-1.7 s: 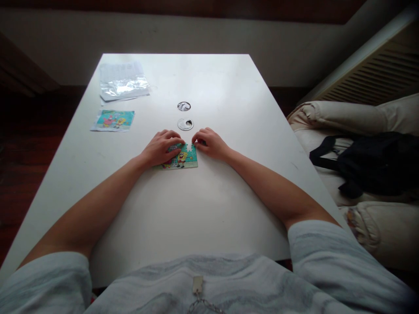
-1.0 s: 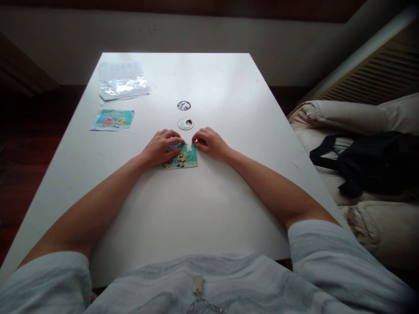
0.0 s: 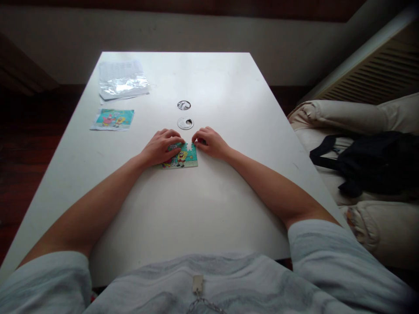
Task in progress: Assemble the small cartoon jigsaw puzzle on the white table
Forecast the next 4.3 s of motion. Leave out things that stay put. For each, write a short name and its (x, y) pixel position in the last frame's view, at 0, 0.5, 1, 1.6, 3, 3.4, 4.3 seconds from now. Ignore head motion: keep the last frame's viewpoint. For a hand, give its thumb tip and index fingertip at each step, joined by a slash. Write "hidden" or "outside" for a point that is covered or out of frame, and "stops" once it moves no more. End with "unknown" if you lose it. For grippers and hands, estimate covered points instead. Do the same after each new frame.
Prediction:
partly assembled cartoon jigsaw puzzle: (177, 155) (177, 155) (177, 155) (177, 155) (175, 168) stops

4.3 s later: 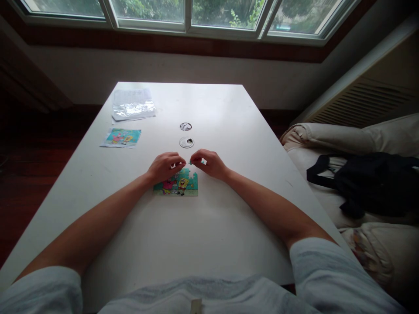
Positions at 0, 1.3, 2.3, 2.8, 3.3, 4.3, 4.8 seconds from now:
small teal jigsaw piece: (191, 163) (190, 161) (190, 166) (191, 167) (196, 159) stops
left hand: (184, 164)/(185, 166) (184, 171)/(182, 167) (183, 169)/(183, 166) (184, 169)/(183, 166) (181, 163)/(183, 163) (174, 162)/(173, 161) (174, 160)/(173, 160)
right hand: (194, 161)/(192, 163) (194, 160)/(189, 160) (194, 166)/(190, 166) (193, 167)/(193, 168) (197, 158)/(196, 160) (201, 157)/(196, 155) (200, 157)/(196, 155)

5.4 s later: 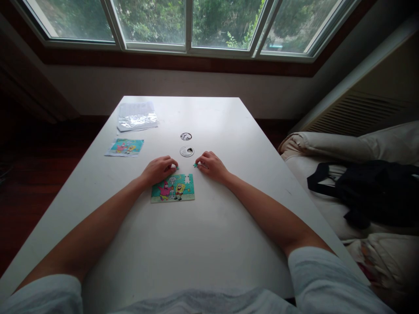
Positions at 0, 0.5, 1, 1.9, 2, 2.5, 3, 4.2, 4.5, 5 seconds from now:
small teal jigsaw piece: (195, 166) (195, 165) (196, 165) (196, 166) (195, 167) (192, 171) stops
small teal jigsaw piece: (176, 168) (177, 169) (176, 168) (179, 169) (180, 169) (182, 171) stops
right hand: (199, 166)/(196, 164) (199, 166)/(196, 164) (199, 166)/(196, 164) (198, 166)/(196, 166) (197, 167)/(195, 167) (193, 171)/(191, 172) stops

